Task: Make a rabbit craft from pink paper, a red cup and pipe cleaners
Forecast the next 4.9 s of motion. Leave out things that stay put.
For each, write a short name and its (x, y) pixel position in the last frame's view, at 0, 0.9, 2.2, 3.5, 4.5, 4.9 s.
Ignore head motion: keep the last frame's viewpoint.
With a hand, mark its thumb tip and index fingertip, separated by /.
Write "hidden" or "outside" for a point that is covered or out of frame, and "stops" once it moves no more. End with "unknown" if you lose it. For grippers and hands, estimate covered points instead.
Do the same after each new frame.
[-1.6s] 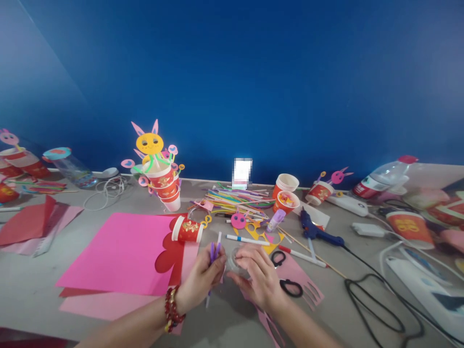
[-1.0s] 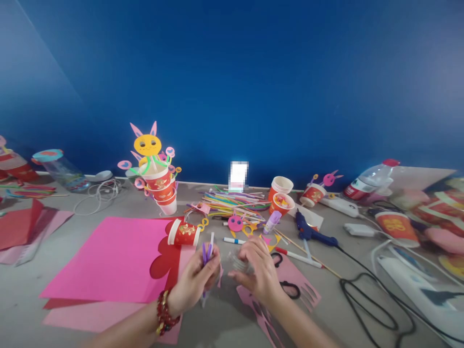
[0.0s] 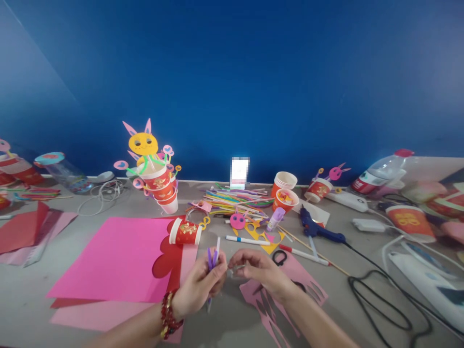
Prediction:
bundle of purple and white pipe cleaners: (213, 268) (214, 268) (219, 285) stops
roll of clear tape: (238, 270) (244, 254) (248, 263) stops
left hand: (226, 262)/(221, 272) (220, 246)/(228, 254) (233, 269)/(232, 281) (231, 261)/(230, 273) (233, 263)/(234, 276) (232, 263)/(234, 275)
right hand: (238, 273)/(231, 268) (241, 252)/(243, 255) (235, 259)/(235, 267) (241, 251)/(240, 255) (237, 254)/(236, 256) (237, 254)/(237, 258)

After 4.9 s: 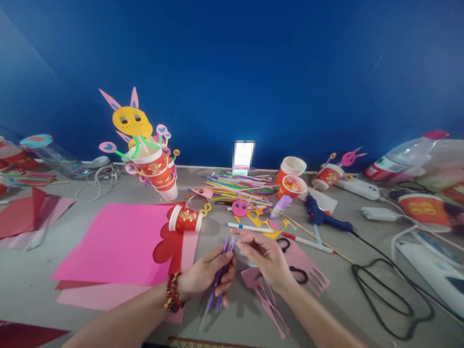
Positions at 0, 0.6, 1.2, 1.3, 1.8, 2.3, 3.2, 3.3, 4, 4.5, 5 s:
left hand: (234, 251)/(236, 264) (235, 254)/(237, 265) (234, 252)/(234, 268) (235, 253)/(234, 268) (236, 256)/(236, 268) (235, 258)/(235, 270) (235, 258)/(235, 270) (236, 258)/(234, 272) (238, 262)/(234, 277) (238, 263)/(233, 278) (235, 260)/(235, 275)
right hand: (240, 244)/(240, 247) (236, 249)/(235, 254) (240, 247)/(241, 253) (239, 248)/(241, 254) (236, 251)/(235, 257) (236, 251)/(235, 255) (237, 252)/(234, 254) (237, 253)/(233, 246) (234, 255)/(233, 249) (232, 253)/(241, 259) (236, 253)/(240, 256)

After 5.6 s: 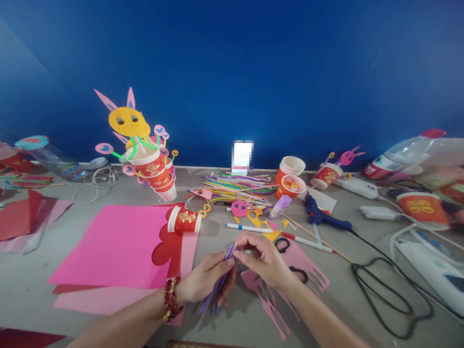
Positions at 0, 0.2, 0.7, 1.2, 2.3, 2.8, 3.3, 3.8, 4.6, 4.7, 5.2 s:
left hand: (235, 258)/(234, 278) (238, 261)/(234, 283) (235, 256)/(232, 262) (230, 250)/(226, 254) (238, 259)/(234, 260) (228, 247)/(228, 250) (229, 252)/(229, 254) (229, 247)/(226, 249) (230, 254)/(232, 250) (232, 258)/(233, 250) (230, 247)/(229, 257)

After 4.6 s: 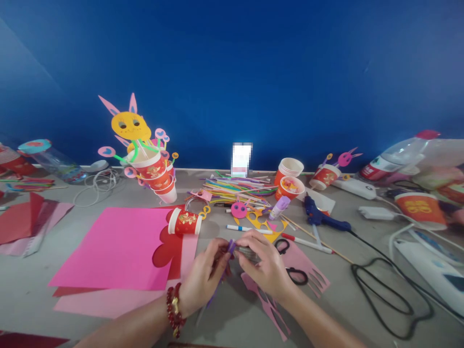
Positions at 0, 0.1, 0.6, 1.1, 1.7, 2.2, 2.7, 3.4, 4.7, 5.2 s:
bundle of purple and white pipe cleaners: (219, 275) (219, 274) (221, 273) (222, 276) (217, 273) (215, 272) (216, 274) (212, 273) (213, 282) (209, 272)
roll of clear tape: (248, 253) (248, 253) (247, 254) (245, 254) (245, 250) (242, 245) (238, 246) (230, 239) (228, 244) (235, 239)
left hand: (230, 255)/(232, 251) (232, 258)/(233, 251) (230, 248)/(229, 258) (229, 248)/(230, 261) (229, 250)/(230, 259) (229, 250)/(230, 260) (227, 257)/(230, 264) (225, 252)/(228, 262) (235, 265)/(237, 280) (228, 253)/(229, 264)
right hand: (240, 251)/(236, 250) (241, 250)/(236, 249) (241, 251)/(236, 248) (238, 251)/(234, 248) (242, 252)/(237, 246) (242, 250)/(237, 244) (237, 252)/(237, 243) (240, 252)/(233, 241) (242, 255)/(233, 246) (244, 247)/(237, 240)

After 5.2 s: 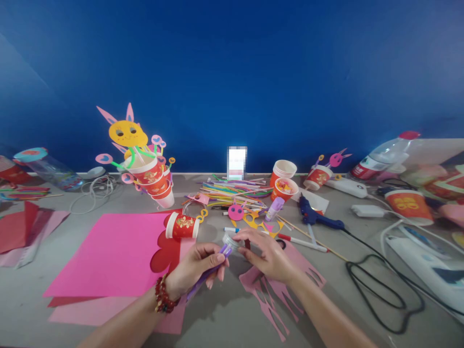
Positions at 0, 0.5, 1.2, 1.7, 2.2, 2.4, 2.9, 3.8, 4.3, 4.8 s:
bundle of purple and white pipe cleaners: (207, 275) (211, 282) (211, 285) (211, 292) (213, 286) (212, 279) (211, 277) (220, 277) (211, 280) (219, 306)
roll of clear tape: (232, 241) (229, 245) (225, 250) (220, 262) (219, 261) (224, 267) (227, 268) (230, 274) (222, 286) (223, 290)
left hand: (225, 254)/(226, 266) (230, 268)/(231, 282) (232, 272)/(233, 289) (238, 274)/(233, 285) (231, 262)/(227, 270) (225, 257)/(228, 258) (221, 254)/(226, 254) (226, 255)/(228, 248) (220, 240)/(218, 264) (226, 244)/(220, 265)
right hand: (241, 249)/(234, 242) (240, 254)/(233, 247) (237, 260)/(230, 253) (236, 275)/(224, 259) (230, 273)/(223, 269) (230, 283)/(227, 276) (230, 296)/(227, 280) (235, 301)/(229, 286) (222, 313)/(230, 303) (225, 318)/(232, 308)

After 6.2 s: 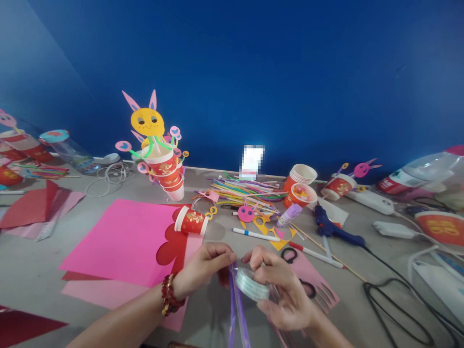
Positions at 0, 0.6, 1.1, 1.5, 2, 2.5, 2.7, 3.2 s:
bundle of purple and white pipe cleaners: (236, 304) (244, 296) (240, 291) (238, 287) (238, 288) (236, 291) (234, 290) (231, 288)
roll of clear tape: (252, 284) (258, 274) (252, 273) (255, 268) (258, 263) (257, 264) (257, 264) (253, 256)
left hand: (237, 254)/(231, 270) (240, 285)/(240, 265) (240, 260)/(245, 250) (240, 258)/(242, 256) (238, 258)/(246, 255) (234, 253)/(232, 254) stops
right hand: (262, 305)/(262, 295) (265, 291)/(263, 283) (257, 290)/(259, 285) (260, 280)/(259, 275) (263, 273)/(259, 273) (260, 272)/(259, 274) (259, 272)/(259, 273) (261, 261)/(257, 265)

